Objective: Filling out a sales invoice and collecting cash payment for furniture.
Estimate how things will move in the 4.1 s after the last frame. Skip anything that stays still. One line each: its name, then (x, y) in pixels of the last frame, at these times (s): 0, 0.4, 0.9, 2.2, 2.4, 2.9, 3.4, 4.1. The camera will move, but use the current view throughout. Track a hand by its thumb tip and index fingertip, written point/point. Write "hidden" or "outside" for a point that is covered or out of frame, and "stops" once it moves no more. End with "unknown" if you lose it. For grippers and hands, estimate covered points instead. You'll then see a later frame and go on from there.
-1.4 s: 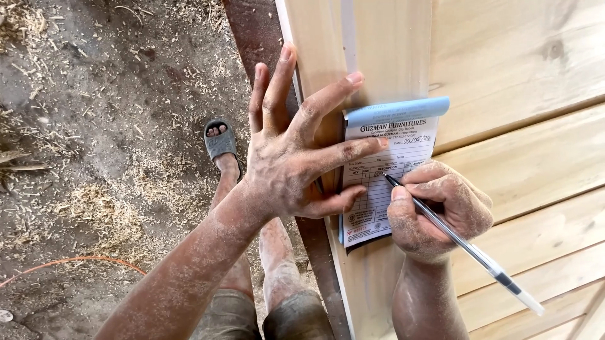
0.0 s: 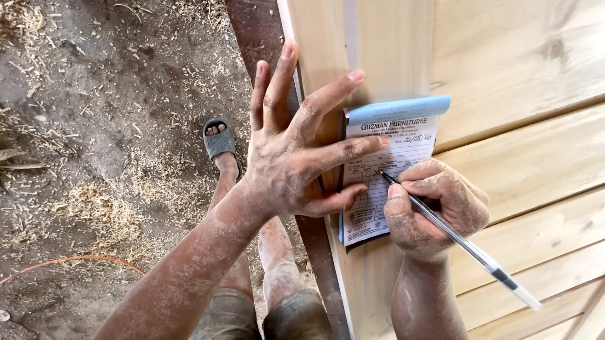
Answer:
clear ballpoint pen with black tip: (460, 240) (466, 243) (466, 241) (487, 244) (477, 241) (472, 245) (472, 242) (465, 239)
right hand: (398, 182)/(413, 191) (407, 183)/(419, 193) (406, 184)/(420, 193) (419, 188)/(433, 195) (412, 184)/(425, 193) (407, 185)/(420, 194) (406, 183)/(421, 191) (401, 182)/(417, 190)

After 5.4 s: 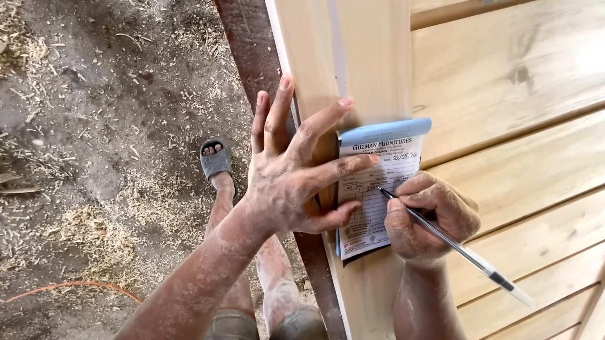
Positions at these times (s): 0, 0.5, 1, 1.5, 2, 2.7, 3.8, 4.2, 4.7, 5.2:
clear ballpoint pen with black tip: (456, 246) (457, 246) (461, 247) (459, 246) (474, 249) (468, 244) (473, 246) (478, 237) (473, 225) (495, 222)
left hand: (358, 203)/(369, 161) (359, 200)/(369, 159) (359, 201)/(369, 160) (359, 201)/(371, 159) (361, 202)/(369, 160) (365, 206)/(370, 159) (364, 209)/(370, 160) (361, 205)/(370, 159) (375, 202)/(386, 156) (357, 183)/(365, 150)
right hand: (394, 195)/(409, 202) (394, 194)/(410, 201) (395, 195)/(409, 203) (401, 193)/(414, 202) (406, 196)/(419, 204) (405, 193)/(419, 204) (411, 190)/(424, 202) (434, 198)/(441, 201) (428, 176)/(436, 174) (447, 178)/(454, 176)

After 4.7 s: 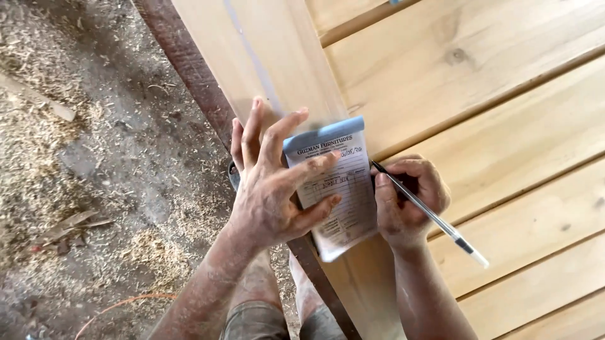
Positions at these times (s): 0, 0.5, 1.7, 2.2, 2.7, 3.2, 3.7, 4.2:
clear ballpoint pen with black tip: (430, 213) (447, 208) (429, 202) (428, 227) (427, 252) (426, 276) (418, 217) (408, 218)
sales invoice pad with blue cover: (336, 188) (327, 188) (327, 179) (318, 166) (324, 160) (330, 175) (326, 151) (324, 145)
left hand: (335, 203)/(333, 162) (319, 188)/(314, 159) (338, 199)/(334, 149) (319, 184)/(319, 148) (305, 126)/(312, 101) (337, 116)/(354, 87) (341, 149)/(362, 128) (344, 137)/(362, 124)
right hand: (384, 172)/(389, 170) (397, 173)/(403, 170) (374, 175)/(380, 173) unknown

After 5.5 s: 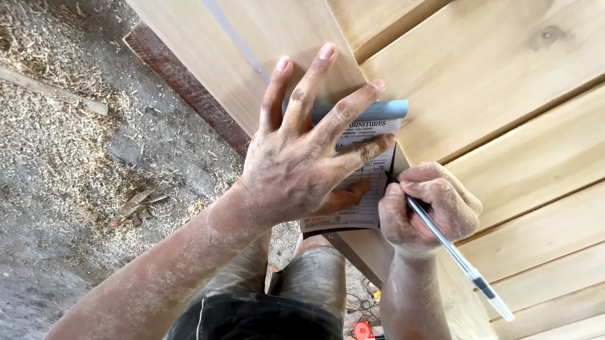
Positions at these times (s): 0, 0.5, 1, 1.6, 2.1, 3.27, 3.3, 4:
clear ballpoint pen with black tip: (448, 245) (460, 251) (448, 257) (446, 267) (443, 268) (454, 274) stops
left hand: (366, 164)/(384, 142) (377, 190)/(389, 143) (357, 212)/(373, 151) (355, 208)/(372, 150) (328, 224)/(359, 145) (318, 233)/(358, 166) (318, 233)/(358, 166) (316, 229)/(354, 163)
right hand: (398, 177)/(410, 189) (404, 186)/(417, 197) (400, 201)/(410, 203) (397, 206)/(405, 216) (404, 216)/(413, 213) (420, 224)/(428, 222) (421, 224)/(429, 222) (413, 220)/(420, 222)

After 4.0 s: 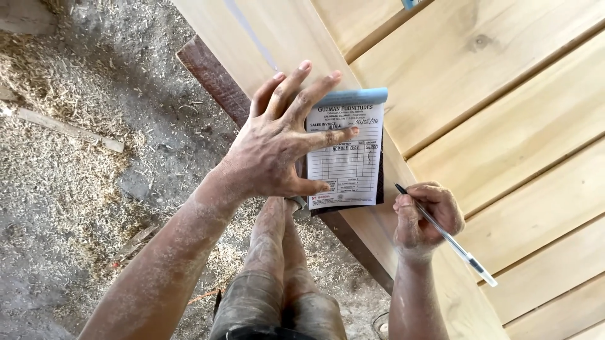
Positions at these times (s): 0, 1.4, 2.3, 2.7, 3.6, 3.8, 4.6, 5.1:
clear ballpoint pen with black tip: (445, 234) (436, 236) (441, 236) (439, 236) (439, 235) (441, 235) (396, 215) (390, 216)
left hand: (325, 202)/(353, 137) (333, 197)/(351, 136) (332, 195)/(351, 145) (333, 198)/(352, 140) (335, 196)/(351, 141) (334, 196)/(351, 138) (333, 189)/(354, 128) (338, 184)/(352, 128)
right hand: (407, 192)/(413, 194) (406, 193)/(412, 193) (404, 192)/(410, 194) (404, 192)/(410, 193) (402, 193)/(410, 197) (402, 192)/(410, 197) (354, 173)/(364, 178) (348, 170)/(359, 178)

